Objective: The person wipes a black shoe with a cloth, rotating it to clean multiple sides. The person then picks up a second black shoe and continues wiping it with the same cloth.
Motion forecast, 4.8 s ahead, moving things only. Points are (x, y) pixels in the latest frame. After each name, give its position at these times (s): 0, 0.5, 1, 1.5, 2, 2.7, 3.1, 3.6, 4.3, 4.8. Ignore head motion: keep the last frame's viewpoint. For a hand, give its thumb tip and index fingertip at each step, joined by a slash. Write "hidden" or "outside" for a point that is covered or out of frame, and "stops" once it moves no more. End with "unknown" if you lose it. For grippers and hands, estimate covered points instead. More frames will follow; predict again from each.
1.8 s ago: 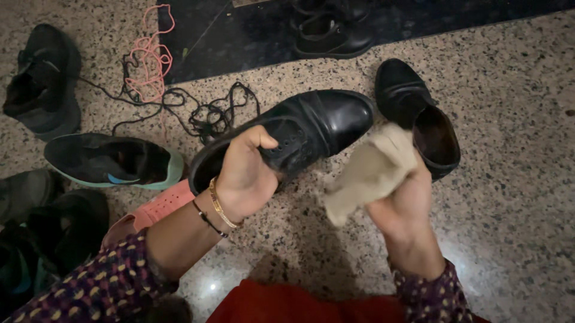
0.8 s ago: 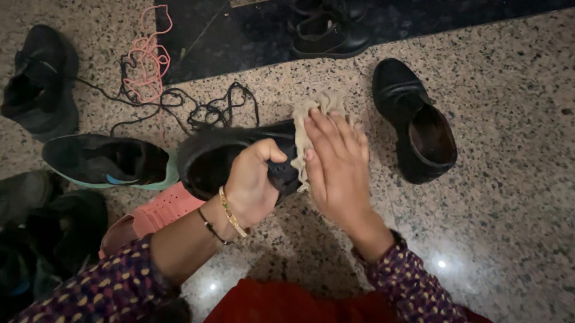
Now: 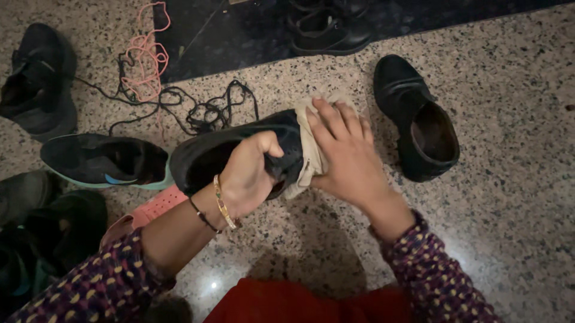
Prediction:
black leather dress shoe: (277, 151) (269, 158) (277, 153) (280, 139) (263, 167) (290, 149) (302, 153) (305, 152) (320, 149) (313, 147)
beige cloth: (313, 145) (329, 174) (339, 166) (309, 157) (321, 163) (338, 158) (350, 137) (337, 157) (320, 151) (334, 136)
left hand: (279, 148)/(291, 142) (302, 182)/(296, 196) (299, 166)/(303, 178) (268, 109)/(299, 125) (289, 131)/(325, 128) (284, 109)/(330, 119) (280, 136)/(309, 129) (302, 151)/(319, 156) (316, 202)/(293, 145) (317, 196)/(293, 142)
right hand: (309, 183)/(309, 112) (329, 184)/(314, 134) (337, 143)/(333, 125) (286, 191)/(280, 141) (302, 121)/(306, 137) (340, 131)/(344, 112) (324, 167)/(327, 142) (316, 185)/(313, 168) (311, 159)/(307, 141) (341, 125)/(353, 100)

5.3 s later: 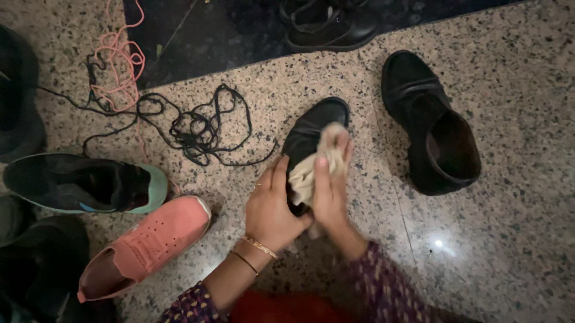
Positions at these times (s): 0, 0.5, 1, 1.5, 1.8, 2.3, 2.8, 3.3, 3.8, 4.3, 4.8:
beige cloth: (319, 166) (324, 156) (313, 168) (321, 159) (312, 184) (312, 161) (332, 148) (337, 151) (325, 191) (332, 151) (349, 154)
left hand: (309, 209)/(283, 157) (313, 210)/(279, 156) (309, 210)/(282, 158) (313, 210)/(280, 156) (308, 200)/(282, 154) (312, 212)/(281, 156) (310, 214)/(280, 158) (312, 211)/(275, 150) stops
right hand: (321, 162)/(332, 140) (326, 147)/(337, 118) (306, 164)/(326, 134) (321, 144)/(336, 116) (310, 197)/(331, 167) (303, 158)/(320, 127) (285, 149)/(283, 139) (304, 154)/(307, 135) (337, 196)/(335, 185) (297, 158)/(299, 140) (298, 150)/(294, 141)

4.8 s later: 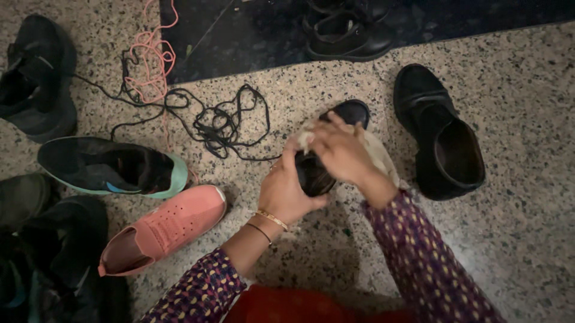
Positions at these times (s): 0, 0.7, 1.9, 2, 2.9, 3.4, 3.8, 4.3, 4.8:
black leather dress shoe: (325, 151) (325, 149) (332, 165) (337, 162) (334, 164) (332, 166) (337, 162) (331, 165) (338, 167)
beige cloth: (359, 151) (352, 133) (326, 153) (335, 168) (348, 155) (348, 136) (344, 151) (360, 142) (347, 154)
left hand: (325, 199)/(292, 138) (322, 196)/(295, 150) (315, 205)/(295, 144) (315, 205)/(294, 144) (310, 204)/(261, 143) (311, 204)/(265, 140) (308, 205)/(263, 143) (313, 204)/(272, 141) (314, 206)/(291, 153)
right hand: (311, 143)/(308, 135) (342, 119)/(345, 106) (338, 156)/(333, 147) (350, 156)/(342, 152) (290, 155)/(285, 150) (327, 137)/(332, 130) (282, 167)/(283, 166) (345, 146)/(347, 131) (354, 161)/(356, 139)

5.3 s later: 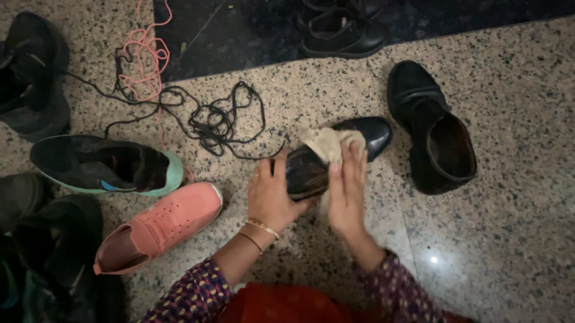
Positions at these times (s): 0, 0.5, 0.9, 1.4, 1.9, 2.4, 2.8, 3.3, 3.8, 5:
black leather dress shoe: (334, 157) (331, 156) (337, 152) (335, 146) (341, 148) (332, 158) (350, 164) (348, 168) (339, 179) (328, 191)
beige cloth: (332, 151) (356, 131) (336, 152) (333, 160) (320, 198) (358, 123) (308, 134) (376, 149) (375, 175) (365, 176)
left hand: (310, 203)/(284, 149) (314, 200)/(284, 150) (311, 203)/(284, 150) (315, 200)/(285, 150) (310, 196)/(287, 145) (314, 201)/(291, 146) (305, 194)/(302, 137) (348, 196)/(330, 159) (353, 188)/(335, 164) (345, 194)/(324, 174)
right hand: (336, 164)/(345, 140) (361, 138)/(370, 115) (334, 181)/(346, 155) (343, 163)/(346, 146) (338, 199)/(345, 185) (352, 133)/(365, 130) (326, 149)/(322, 131) (385, 151)/(383, 143) (393, 176)/(385, 167) (379, 180)/(374, 170)

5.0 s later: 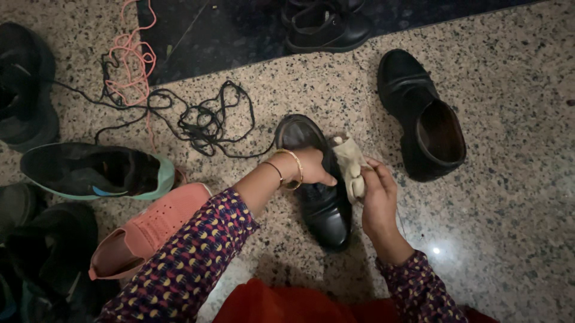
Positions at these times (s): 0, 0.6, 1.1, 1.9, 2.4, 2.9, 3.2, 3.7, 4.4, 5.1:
black leather dress shoe: (318, 184) (312, 159) (305, 170) (306, 168) (316, 176) (303, 174) (307, 180) (312, 177) (314, 171) (310, 170)
beige cloth: (351, 166) (332, 154) (313, 143) (319, 151) (311, 111) (305, 127) (302, 115) (310, 123) (325, 150) (317, 145)
left hand: (334, 185)/(314, 168) (314, 126)/(316, 140) (289, 131)/(296, 135) (301, 124)/(307, 136) (295, 120)/(298, 126) (287, 119)/(304, 123) (286, 117)/(295, 127) (307, 111)/(319, 112) (307, 112)/(318, 125) (300, 112)/(325, 126)
right hand: (365, 169)/(360, 160) (321, 189)/(326, 163) (313, 170)/(312, 144) (319, 184)/(321, 155) (311, 117)/(318, 98) (301, 153)/(308, 127) (301, 126)/(310, 106) (317, 140)/(323, 117) (319, 171)/(327, 150) (312, 179)/(316, 153)

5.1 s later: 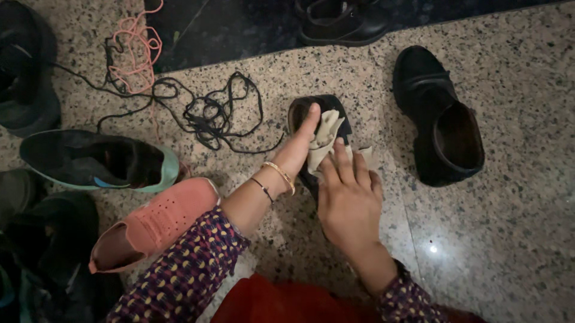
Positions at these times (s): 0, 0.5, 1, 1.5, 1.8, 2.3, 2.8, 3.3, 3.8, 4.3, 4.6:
black leather dress shoe: (319, 169) (320, 169) (322, 176) (323, 180) (321, 175) (324, 180) (325, 182) (334, 185) (332, 183) (335, 141) (316, 163)
beige cloth: (329, 144) (322, 110) (344, 160) (329, 127) (345, 162) (331, 143) (330, 132) (329, 123) (341, 117) (437, 124) (356, 146)
left hand: (313, 109)/(336, 124) (307, 112)/(311, 123) (317, 125)/(317, 122) (311, 126)/(315, 122) (307, 126)/(305, 126) (306, 128)/(306, 128) (306, 120)/(326, 127) (303, 118)/(317, 124) (323, 114)/(340, 122) (337, 144)/(338, 118) (346, 187)/(343, 164)
right hand: (323, 179)/(327, 153) (316, 95)/(320, 84) (338, 179)/(346, 157) (329, 123)/(332, 105) (333, 185)/(343, 162) (317, 99)/(324, 91) (314, 173)/(317, 149) (323, 117)/(323, 102) (332, 143)/(338, 120) (457, 105)/(442, 78) (361, 109)/(346, 97)

